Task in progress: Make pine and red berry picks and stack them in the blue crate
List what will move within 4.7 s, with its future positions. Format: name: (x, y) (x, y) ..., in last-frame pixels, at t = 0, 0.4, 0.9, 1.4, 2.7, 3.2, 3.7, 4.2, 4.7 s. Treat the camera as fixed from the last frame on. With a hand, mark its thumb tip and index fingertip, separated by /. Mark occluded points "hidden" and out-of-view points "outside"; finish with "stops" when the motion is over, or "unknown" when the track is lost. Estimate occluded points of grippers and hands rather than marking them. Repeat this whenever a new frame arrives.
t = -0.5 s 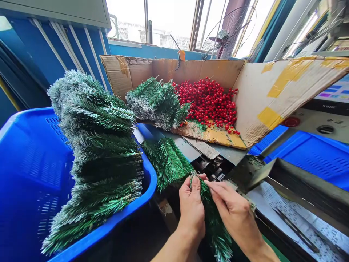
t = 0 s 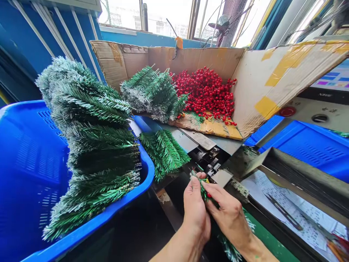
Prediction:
frosted pine sprig bunch: (218, 222) (241, 208) (242, 189) (238, 185) (256, 198) stops
red berry sprig: (209, 195) (212, 184) (215, 173) (218, 164) (240, 183) stops
green pine sprig bunch: hidden hidden hidden (174, 150) (163, 150) (180, 156) (201, 174) (206, 186) (207, 186)
green pine sprig bunch: hidden hidden hidden hidden (157, 154) (169, 147) (184, 168) (177, 173) (183, 180)
left hand: (193, 175)/(204, 176) (202, 178)/(210, 181) (209, 200)/(212, 200) (212, 210)/(219, 210) (201, 217)/(207, 213) (172, 150)/(171, 144) (189, 172)/(189, 165) (189, 171)/(187, 167) (192, 173)/(192, 180)
right hand: (208, 197)/(197, 184) (225, 187)/(211, 175) (219, 171)/(211, 164) (217, 167)/(220, 151) (168, 154)/(169, 153) (174, 149)/(171, 150) (195, 166)/(193, 157) (202, 187)/(193, 184) (216, 187)/(205, 180)

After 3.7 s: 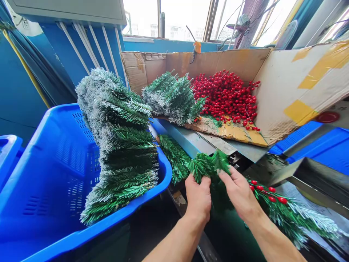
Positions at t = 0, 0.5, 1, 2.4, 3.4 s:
green pine sprig bunch: (222, 178) (229, 191) (230, 191) (261, 193) hidden
green pine sprig bunch: (202, 171) (195, 176) (201, 183) (194, 178) (178, 196)
left hand: (210, 175)/(209, 168) (211, 174)/(208, 170) (213, 176)/(212, 183) (201, 190)/(198, 179) (178, 213)/(176, 185)
right hand: (217, 169)/(213, 161) (225, 191)/(214, 188) (239, 194)/(226, 185) (201, 185)/(196, 174) (191, 208)/(188, 196)

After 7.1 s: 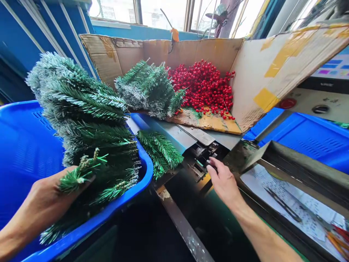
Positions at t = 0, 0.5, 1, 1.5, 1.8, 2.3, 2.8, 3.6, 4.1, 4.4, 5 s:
frosted pine sprig bunch: (81, 182) (73, 176) outside hidden (130, 235) (148, 218) (166, 218) (182, 213) (181, 193) (182, 194) (185, 195)
red berry sprig: hidden hidden hidden hidden hidden hidden hidden hidden (225, 111) (219, 110) (189, 171)
left hand: (98, 177)/(91, 177) (88, 175)/(86, 180) outside (107, 216)/(116, 195) (161, 210)/(152, 181) (151, 196)/(156, 187) (160, 188)/(164, 181) (177, 181)/(182, 174) (170, 171)/(174, 170) unknown
right hand: (212, 165)/(211, 158) (155, 199)/(151, 179) (103, 196)/(97, 191) (94, 195)/(96, 174) (147, 192)/(149, 177) (161, 201)/(160, 188) (173, 200)/(173, 189) (183, 200)/(178, 188) (202, 141)/(199, 139) (217, 114)/(218, 112) (191, 165)/(186, 162)

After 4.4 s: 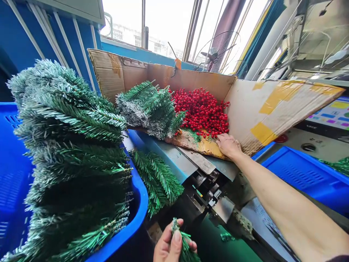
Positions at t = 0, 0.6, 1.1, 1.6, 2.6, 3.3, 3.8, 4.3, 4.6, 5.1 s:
frosted pine sprig bunch: (193, 254) (200, 257) outside (253, 259) (241, 219) (238, 219) (271, 244) stops
red berry sprig: (219, 138) (204, 222) hidden hidden hidden (222, 197) (251, 224) stops
green pine sprig bunch: hidden (167, 177) (167, 177) (167, 177) (167, 177) (167, 177) (173, 177) (178, 178) (185, 194) (197, 217)
green pine sprig bunch: hidden hidden hidden hidden hidden (150, 185) (150, 185) (163, 175) (162, 202) (164, 223)
right hand: (216, 141)/(217, 139) (198, 205)/(190, 199) (207, 258)/(199, 236) (230, 225)/(217, 209) (219, 199)/(212, 193) (223, 198)/(224, 181) unknown

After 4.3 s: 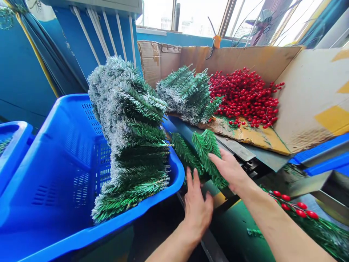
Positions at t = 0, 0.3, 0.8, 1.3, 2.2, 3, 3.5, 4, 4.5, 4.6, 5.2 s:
green pine sprig bunch: (213, 156) (221, 169) (232, 188) (241, 197) (255, 193) (261, 182) (287, 194) hidden hidden hidden hidden
green pine sprig bunch: (202, 149) (203, 167) (206, 182) (218, 189) (228, 192) (222, 200) (195, 183) hidden hidden hidden hidden
left hand: (210, 196)/(199, 170) (215, 176)/(206, 165) (219, 179)/(213, 175) (230, 188)/(229, 186) (244, 193)/(236, 187) (236, 202)/(231, 197) (198, 180)/(200, 172) (154, 204)/(160, 191) (105, 219)/(128, 196) (109, 213)/(128, 195) (118, 183)/(128, 176)
right hand: (207, 153)/(202, 148) (214, 178)/(207, 168) (232, 201)/(218, 189) (241, 213)/(227, 209) (262, 196)/(246, 186) (254, 169)/(253, 155) (206, 189)/(199, 178) (200, 166)/(201, 153) (183, 203)/(179, 187) (173, 199)/(169, 180) (144, 200)/(127, 200)

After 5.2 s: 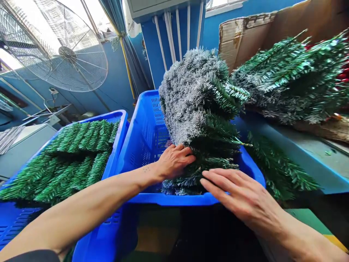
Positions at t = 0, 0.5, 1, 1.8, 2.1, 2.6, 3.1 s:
frosted pine sprig bunch: (191, 166) (189, 160) (195, 167) (185, 154) (136, 114) (328, 232) outside
left hand: (184, 164)/(192, 160) (185, 166)/(191, 159) (185, 175)/(191, 167) (197, 153)/(194, 153) (156, 104)/(151, 106) outside outside
right hand: (218, 187)/(202, 181) (199, 175)/(191, 176) (246, 181)/(224, 180) (215, 176)/(203, 171) (213, 178)/(203, 173) outside/(304, 176) outside

